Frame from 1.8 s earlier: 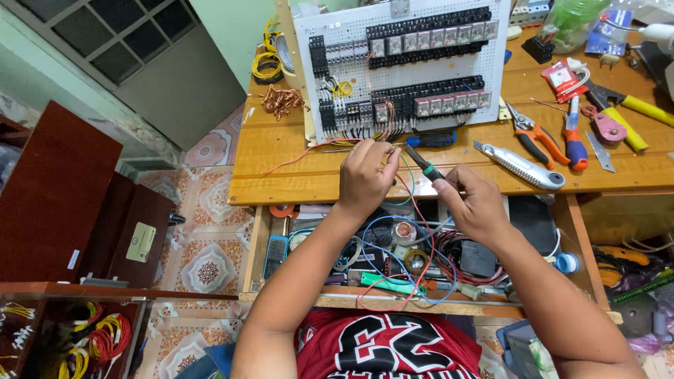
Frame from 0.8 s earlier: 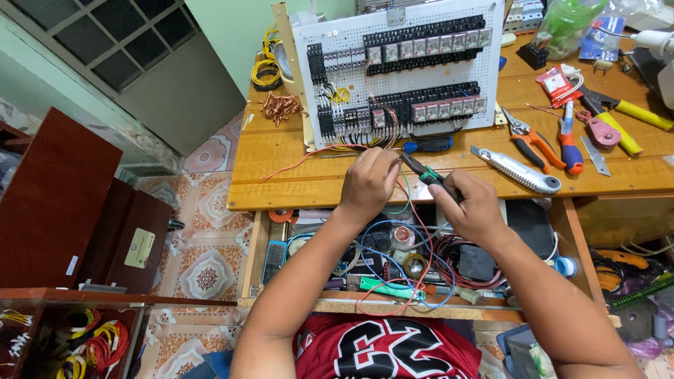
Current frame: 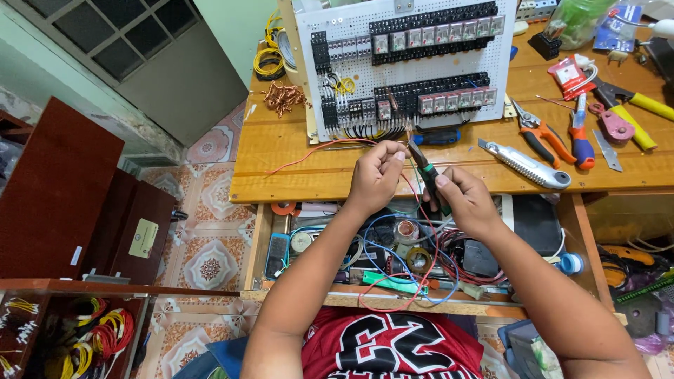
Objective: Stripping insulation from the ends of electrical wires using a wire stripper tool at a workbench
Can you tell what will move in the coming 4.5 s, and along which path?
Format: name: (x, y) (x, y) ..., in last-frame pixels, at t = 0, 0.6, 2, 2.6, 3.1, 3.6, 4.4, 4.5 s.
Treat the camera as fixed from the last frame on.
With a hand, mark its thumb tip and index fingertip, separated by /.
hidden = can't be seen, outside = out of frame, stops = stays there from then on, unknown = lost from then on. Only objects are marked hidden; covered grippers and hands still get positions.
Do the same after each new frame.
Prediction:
green and black pliers: (428, 172) (426, 174) (495, 130) (349, 144) (272, 142) (294, 127) (449, 146) (450, 144)
green insulated wire: (417, 187) (415, 191) (406, 168) (316, 189) (283, 228) (321, 199) (421, 163) (420, 161)
left hand: (400, 156)/(409, 156) (399, 162)/(402, 161) (396, 165)/(387, 162) (278, 178)/(279, 171) (246, 215)/(248, 212) (278, 186)/(274, 180) (413, 162)/(418, 162) (409, 159)/(417, 161)
right hand: (437, 176)/(439, 200) (428, 191)/(449, 196) (499, 142)/(507, 161) (346, 156)/(365, 158) (279, 149)/(287, 140) (294, 155)/(318, 148) (426, 162)/(445, 164) (424, 165)/(443, 164)

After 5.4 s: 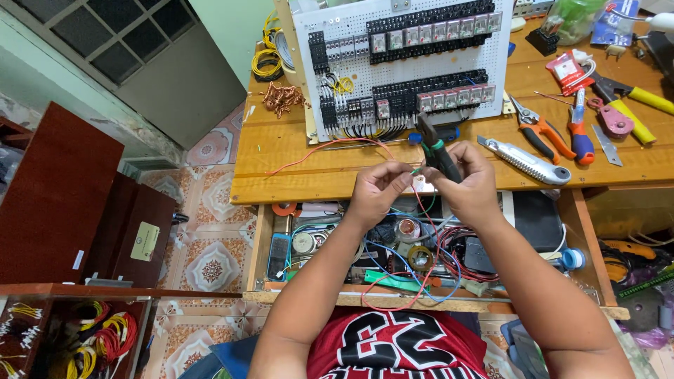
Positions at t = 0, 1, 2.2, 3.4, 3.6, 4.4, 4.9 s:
green and black pliers: (435, 146) (422, 154) (425, 151) (414, 165) stops
green insulated wire: (417, 172) (411, 166) (337, 135) (385, 145) (386, 143) (409, 185) (408, 194)
left hand: (411, 175)/(414, 168) (402, 169)/(405, 165) (301, 134)/(310, 132) (379, 149)/(384, 143) (380, 151)/(385, 143) (378, 152)/(383, 146) (388, 156)/(390, 151)
right hand: (424, 170)/(450, 171) (425, 168)/(441, 173) (425, 171)/(437, 166) (415, 191)/(428, 185) stops

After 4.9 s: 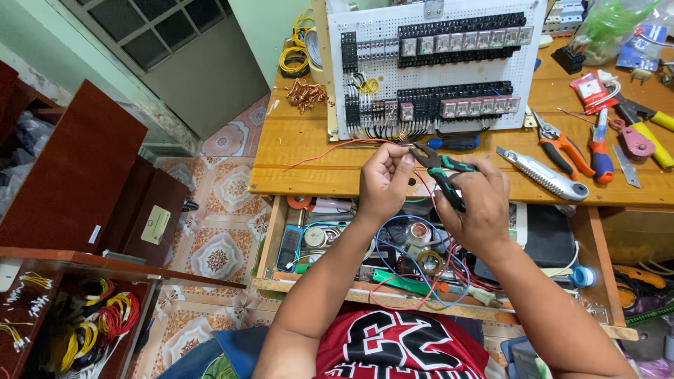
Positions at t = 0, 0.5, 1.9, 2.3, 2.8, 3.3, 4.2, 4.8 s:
green and black pliers: (438, 166) (436, 170) (443, 158) (444, 157) (480, 141) (458, 154) (457, 150) (446, 152)
green insulated wire: (428, 194) (428, 188) (429, 173) (428, 172) (449, 163) (451, 180) (452, 175) (423, 171)
bare copper wire strand: hidden hidden (414, 151) (416, 173) (418, 198) (412, 196) (400, 193) (419, 227)
left hand: (411, 155)/(414, 150) (435, 165)/(415, 174) (417, 158)/(418, 159) (409, 158)/(406, 167) (411, 188)/(417, 203) (431, 234)/(485, 252) (433, 192)/(407, 211) (446, 234)/(418, 252)
right hand: (436, 190)/(451, 188) (440, 189)/(450, 187) (445, 178)/(441, 186) (447, 177)/(446, 183) (478, 162)/(476, 168) (461, 174)/(460, 179) (459, 166)/(462, 174) (451, 168)/(455, 176)

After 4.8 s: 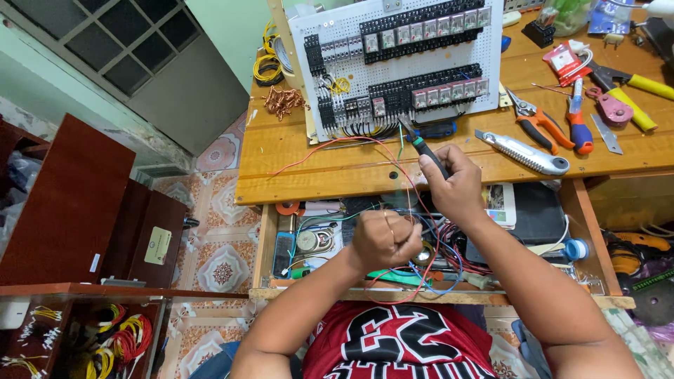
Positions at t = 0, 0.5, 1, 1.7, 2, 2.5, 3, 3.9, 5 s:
green and black pliers: (418, 142) (417, 141) (459, 119) (447, 133) (430, 148) (436, 143) (413, 158) (410, 159) (409, 152)
green insulated wire: (395, 164) (373, 164) (389, 174) (407, 178) (369, 167) (398, 149) (377, 127) (409, 135) (362, 163)
bare copper wire strand: (394, 221) (400, 230) (364, 225) (356, 198) (352, 187) (346, 169) (333, 163) (354, 160) (379, 198)
left hand: (420, 224)/(395, 245) (418, 254)/(395, 276) (381, 235)/(368, 255) (434, 265)/(465, 280) (309, 182)/(287, 128) (393, 159)/(384, 173) (360, 144)/(360, 141) (385, 149)/(382, 152) (407, 190)/(395, 212)
right hand: (425, 157)/(430, 164) (423, 155)/(428, 163) (460, 134)/(454, 145) (451, 150)/(449, 159) (434, 165)/(433, 170) (440, 160)/(442, 165) (419, 173)/(423, 179) (419, 175)/(424, 180) (417, 166)/(426, 174)

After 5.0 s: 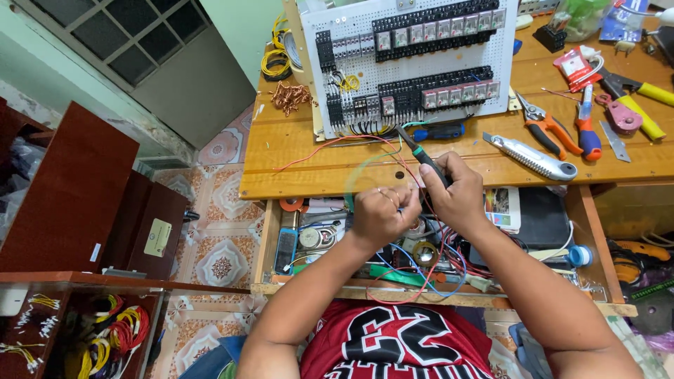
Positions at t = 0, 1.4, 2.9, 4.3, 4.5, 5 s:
green and black pliers: (418, 152) (399, 50) hidden (588, 124) (616, 95) (529, 164)
green insulated wire: (371, 161) (383, 144) (454, 102) (414, 123) (420, 146) (397, 156)
bare copper wire strand: (388, 197) (382, 258) (342, 289) (355, 113) (371, 143) (342, 147)
left hand: (416, 189)/(403, 211) (415, 261)/(392, 286) (382, 288)/(354, 311) (377, 119)/(375, 105) (384, 161)/(379, 170) (347, 151)/(362, 163)
right hand: (426, 166)/(434, 174) (405, 66)/(418, 89) outside/(522, 15) (587, 158)/(591, 163) (617, 120)/(610, 134) (543, 182)/(541, 189)

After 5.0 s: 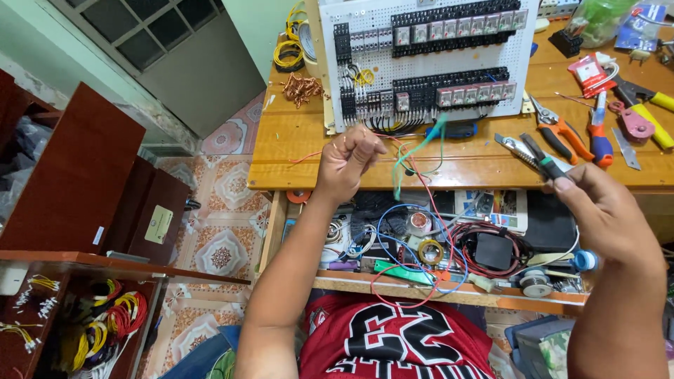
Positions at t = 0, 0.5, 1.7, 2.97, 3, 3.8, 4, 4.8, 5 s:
green and black pliers: (547, 164) (443, 196) (444, 208) (370, 78) (353, 72) (234, 58) (249, 75) (442, 151) (446, 158)
green insulated wire: (416, 149) (399, 155) (392, 165) (271, 226) (264, 223) (241, 212) (241, 212) hidden hidden
bare copper wire strand: (363, 137) (365, 135) (362, 167) (107, 258) (100, 259) (161, 225) (170, 215) (393, 146) (419, 147)
left hand: (369, 141)/(382, 155) (364, 130)/(378, 147) (370, 165)/(376, 194) (74, 307)/(145, 314) (73, 307)/(144, 315) (147, 246)/(190, 274) (165, 234)/(198, 268) (336, 86)/(355, 113) (363, 79)/(379, 105)
right hand: (560, 183)/(557, 190) (460, 215)/(455, 219) (458, 225)/(465, 217) (382, 98)/(402, 96) (366, 93)/(387, 91) (233, 63)/(249, 63) (251, 85)/(260, 74) (447, 165)/(460, 163) (448, 173)/(461, 165)

